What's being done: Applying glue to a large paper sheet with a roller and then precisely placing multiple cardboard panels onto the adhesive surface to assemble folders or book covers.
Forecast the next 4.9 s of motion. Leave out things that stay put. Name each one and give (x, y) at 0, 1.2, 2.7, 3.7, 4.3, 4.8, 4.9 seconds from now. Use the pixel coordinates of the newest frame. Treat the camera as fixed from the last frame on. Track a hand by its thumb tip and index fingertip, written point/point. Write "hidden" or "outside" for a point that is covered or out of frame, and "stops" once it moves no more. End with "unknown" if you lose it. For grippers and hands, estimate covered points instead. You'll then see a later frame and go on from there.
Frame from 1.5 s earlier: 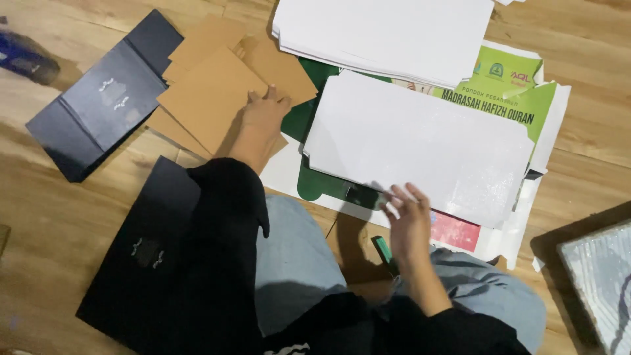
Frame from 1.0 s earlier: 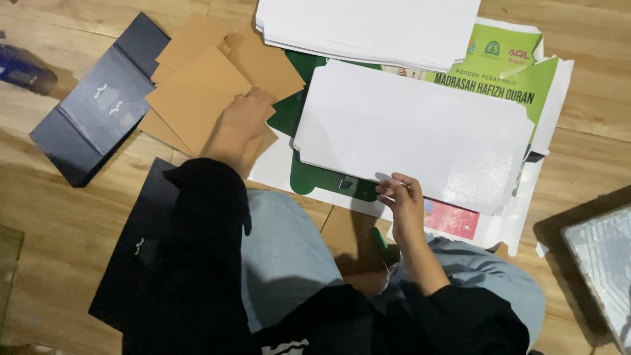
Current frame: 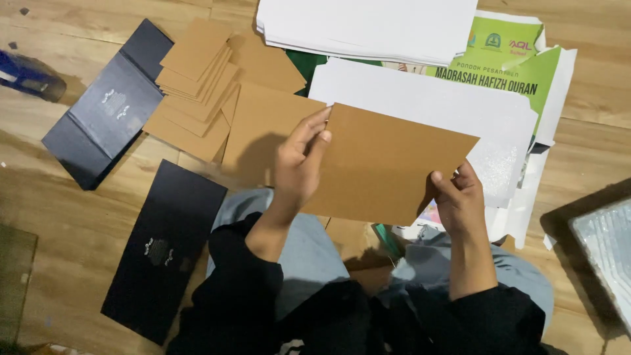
square brown cardboard panel: (386, 165) (466, 123) (417, 118) stops
square brown cardboard panel: (271, 133) (203, 121) (204, 112) stops
left hand: (321, 131)/(328, 112) (250, 128)/(240, 112) (357, 135)/(361, 112) (356, 138)/(363, 119) stops
right hand: (436, 175)/(442, 153) (518, 161)/(514, 160) (444, 137)/(471, 121) stops

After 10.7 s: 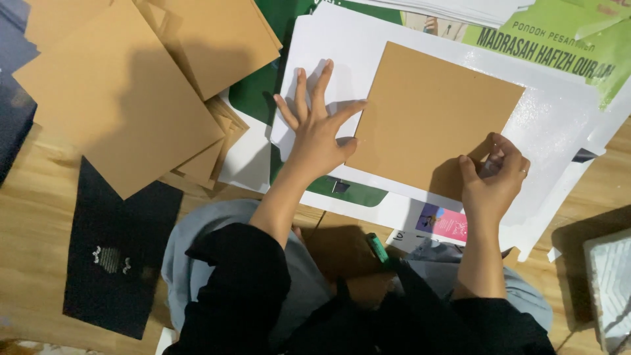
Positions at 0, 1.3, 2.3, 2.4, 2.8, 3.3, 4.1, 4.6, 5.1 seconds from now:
right hand: (467, 160)/(495, 137) (461, 158)/(494, 136) (469, 159)/(498, 135) (470, 160)/(498, 135) (480, 157)/(499, 136) (422, 174)/(454, 142) (387, 175)/(416, 138) (449, 201)/(474, 180) (459, 200)/(467, 197)

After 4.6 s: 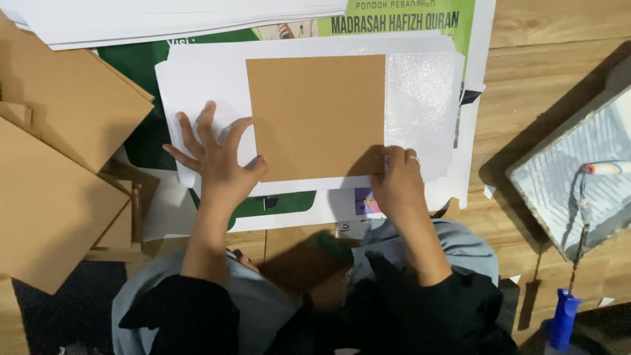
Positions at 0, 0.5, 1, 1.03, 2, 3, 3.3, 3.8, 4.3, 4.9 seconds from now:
square brown cardboard panel: (317, 117) (321, 117) (320, 118) (321, 117) (329, 125) stops
square brown cardboard panel: (32, 197) (32, 197) (32, 197) (32, 197) (32, 197) (29, 214) (95, 235) stops
stack of narrow brown cardboard panels: (12, 112) (12, 112) (12, 112) (12, 112) (12, 112) (12, 112) (12, 112) outside outside outside
left hand: (260, 162)/(251, 123) (262, 162)/(252, 124) (261, 162)/(251, 125) (261, 162)/(251, 126) (174, 147)/(122, 122) (11, 157)/outside (25, 173)/(10, 182) (40, 151)/outside outside outside
right hand: (373, 180)/(386, 153) (384, 176)/(390, 170) (385, 174)/(391, 169) (384, 174)/(391, 170) (357, 161)/(359, 141) (354, 166)/(362, 148) (358, 163)/(362, 153) (361, 160)/(362, 151) (366, 160)/(365, 150) (368, 154)/(367, 148)

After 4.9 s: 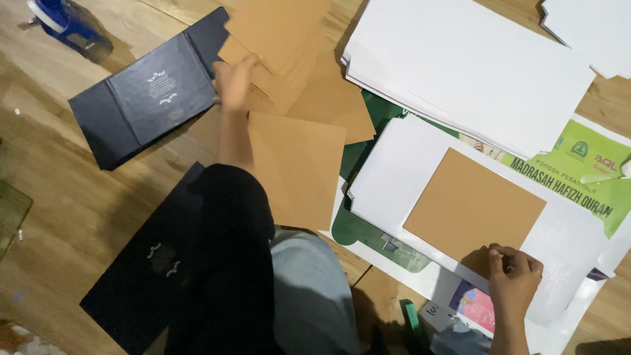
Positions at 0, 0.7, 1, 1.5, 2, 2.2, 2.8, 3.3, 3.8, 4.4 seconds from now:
square brown cardboard panel: (292, 172) (292, 172) (292, 172) (312, 161) (327, 79) stops
stack of narrow brown cardboard panels: (274, 37) (81, 255) (88, 288) (107, 270) stops
square brown cardboard panel: (205, 133) (205, 133) (205, 133) (205, 133) (245, 125) (236, 115) (342, 106) (357, 113) stops
narrow brown cardboard panel: hidden hidden hidden hidden (295, 177) (295, 177) (295, 177) (279, 161) (366, 235) (623, 273)
left hand: (257, 59)/(232, 65) (72, 269)/(81, 257) (105, 230)/(101, 255) (247, 187)/(248, 217) (224, 145)/(222, 150) (214, 134)/(212, 137) (288, 135)/(242, 118) (298, 196)/(283, 154) (315, 210)/(361, 180) (521, 244)/(540, 222)
right hand: (498, 253)/(497, 249) (496, 262)/(497, 255) (494, 266)/(494, 258) (493, 268)/(491, 260) (494, 269)/(492, 261) (495, 267)/(492, 259) (484, 262)/(491, 256) (482, 259)/(488, 252) (500, 275)/(491, 255) (606, 282)/outside

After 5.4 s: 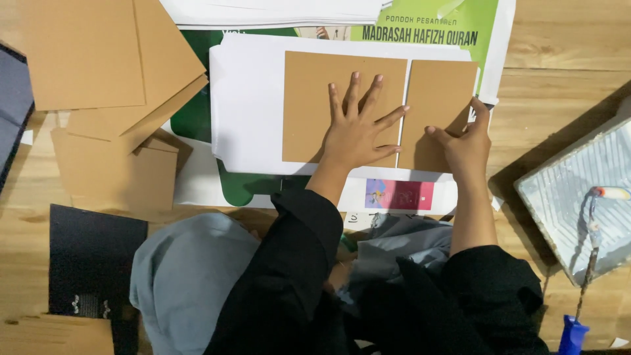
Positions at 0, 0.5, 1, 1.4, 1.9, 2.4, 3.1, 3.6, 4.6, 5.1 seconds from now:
right hand: (429, 128)/(473, 101) (428, 128)/(472, 101) (429, 126)/(471, 101) (429, 130)/(468, 109) (429, 131)/(466, 111) (429, 130)/(462, 111) (439, 148)/(460, 139) (443, 149)/(459, 139) (443, 149)/(459, 138) (497, 130)/(493, 131)

